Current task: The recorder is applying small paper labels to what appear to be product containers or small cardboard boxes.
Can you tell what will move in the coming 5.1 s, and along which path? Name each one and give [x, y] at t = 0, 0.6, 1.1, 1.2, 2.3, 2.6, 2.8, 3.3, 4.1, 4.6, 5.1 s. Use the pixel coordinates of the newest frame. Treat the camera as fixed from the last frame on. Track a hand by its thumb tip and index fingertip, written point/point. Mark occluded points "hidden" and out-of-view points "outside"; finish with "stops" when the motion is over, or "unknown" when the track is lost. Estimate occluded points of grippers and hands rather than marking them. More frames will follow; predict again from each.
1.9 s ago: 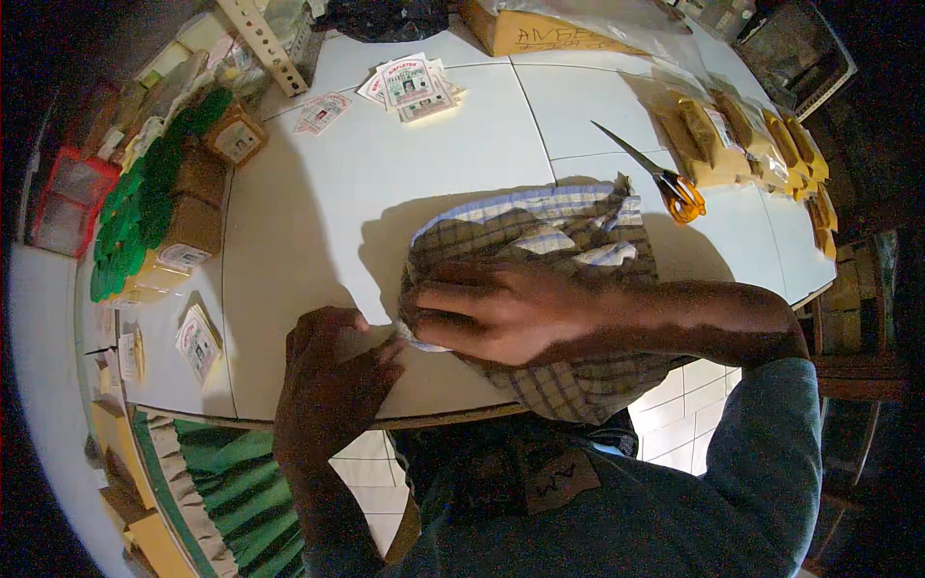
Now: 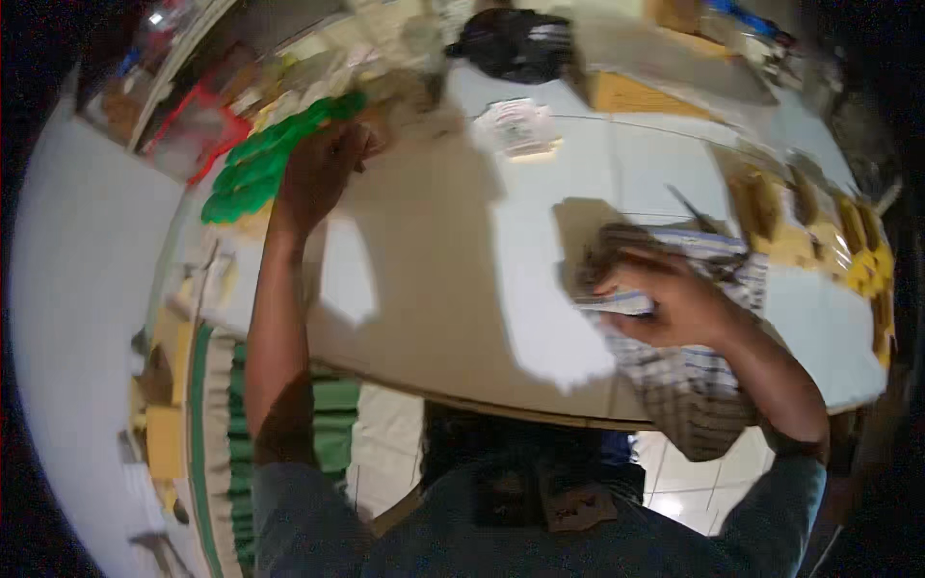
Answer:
checkered cloth: [687, 332] [664, 337] [666, 336] [668, 339] [611, 327] [590, 324] [585, 322] [566, 332] [675, 345] stops
printed paper label: hidden [283, 292] [273, 284] [273, 281] [507, 313] [493, 308] [495, 308] [503, 310] [516, 312] [522, 310] [491, 170]
left hand: [362, 147]/[358, 151] [270, 287]/[264, 284] [252, 277]/[250, 280] [249, 278]/[246, 281] [481, 335]/[483, 319] [474, 335]/[474, 312] [478, 336]/[462, 296] [461, 345]/[463, 290] [486, 340]/[476, 302] [505, 335]/[511, 277] [480, 177]/[501, 156]
right hand: [614, 323]/[606, 292] [610, 319]/[606, 290] [612, 317]/[608, 289] [611, 319]/[607, 288] [553, 330]/[540, 299] [525, 325]/[505, 305] [517, 335]/[495, 308] [510, 355]/[487, 325] [625, 270]/[624, 237] [622, 270]/[622, 240] [618, 275]/[611, 234]

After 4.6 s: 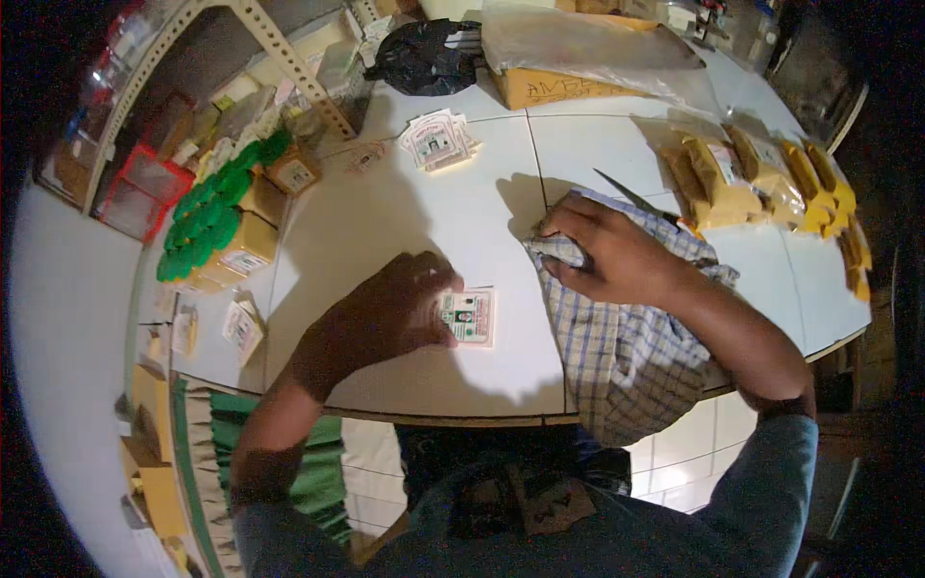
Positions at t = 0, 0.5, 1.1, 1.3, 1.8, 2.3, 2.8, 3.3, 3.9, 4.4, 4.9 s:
checkered cloth: [629, 325] [626, 323] [627, 319] [630, 321] [623, 330] [624, 328] [626, 326] [570, 334] [532, 330] [512, 332] [507, 333]
printed paper label: [465, 316] [415, 186] [436, 142] stops
printed paper label: [241, 328] [241, 328] [241, 328] [241, 328] [243, 328] [237, 326] [227, 309] [444, 314] stops
left hand: [452, 343]/[450, 286] [406, 194]/[425, 170] [391, 132]/[405, 96] [262, 238]/[266, 222] [232, 330]/[222, 324] [220, 322]/[214, 326] [209, 313]/[205, 311] [420, 329]/[415, 315] [421, 351]/[419, 335] [420, 346]/[395, 298] [422, 358]/[413, 326]
right hand: [559, 262]/[553, 232] [556, 268]/[543, 228] [560, 269]/[551, 235] [567, 262]/[561, 230] [563, 262]/[554, 227] [564, 259]/[555, 225] [568, 260]/[559, 225] [514, 330]/[492, 299] [479, 329]/[453, 306] [463, 348]/[425, 324] [464, 322]/[433, 292]

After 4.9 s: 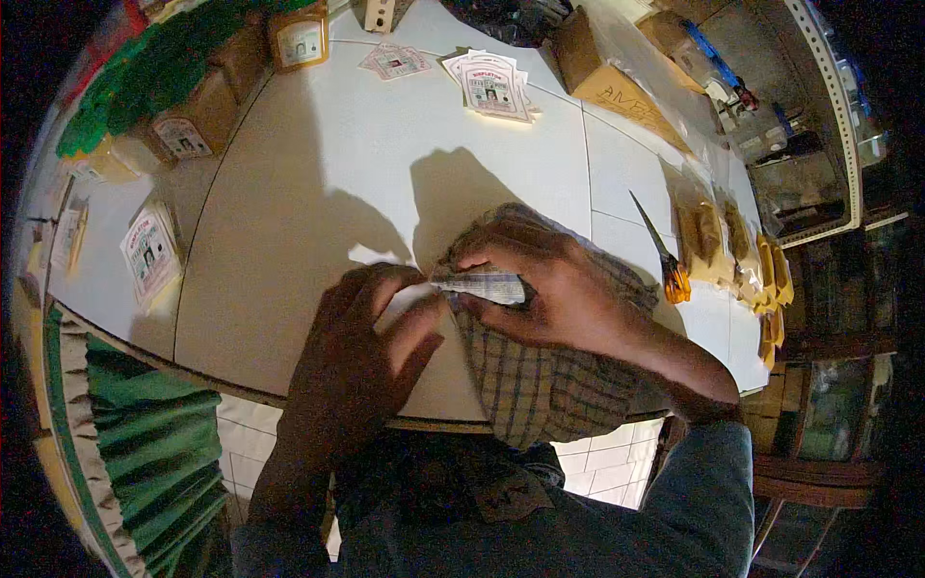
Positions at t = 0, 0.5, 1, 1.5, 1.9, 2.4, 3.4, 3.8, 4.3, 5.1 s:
checkered cloth: [549, 332] [554, 326] [571, 326] [609, 333] [580, 337] [602, 322] [637, 344] [633, 351] [638, 353] [652, 334]
printed paper label: [451, 286] [451, 282] [463, 283] [474, 277] [478, 372] [410, 382] [501, 87] stops
printed paper label: [149, 253] [149, 253] [149, 253] [149, 253] [149, 253] [149, 253] [149, 253] [147, 248] [155, 218] [549, 349]
left hand: [431, 342]/[429, 298] [441, 357]/[448, 324] [439, 348]/[444, 317] [442, 351]/[435, 327] [441, 423]/[446, 390] [357, 396]/[377, 373] [219, 111]/[209, 115] [132, 249]/[122, 234] [123, 215]/[118, 208] [478, 367]/[478, 337]
right hand: [485, 305]/[467, 262] [482, 284]/[463, 239] [507, 290]/[480, 257] [555, 288]/[546, 248] [517, 246]/[510, 208] [547, 371]/[520, 363] [579, 400]/[565, 380] [588, 381]/[571, 358] [587, 377]/[573, 351] [622, 312]/[624, 280]

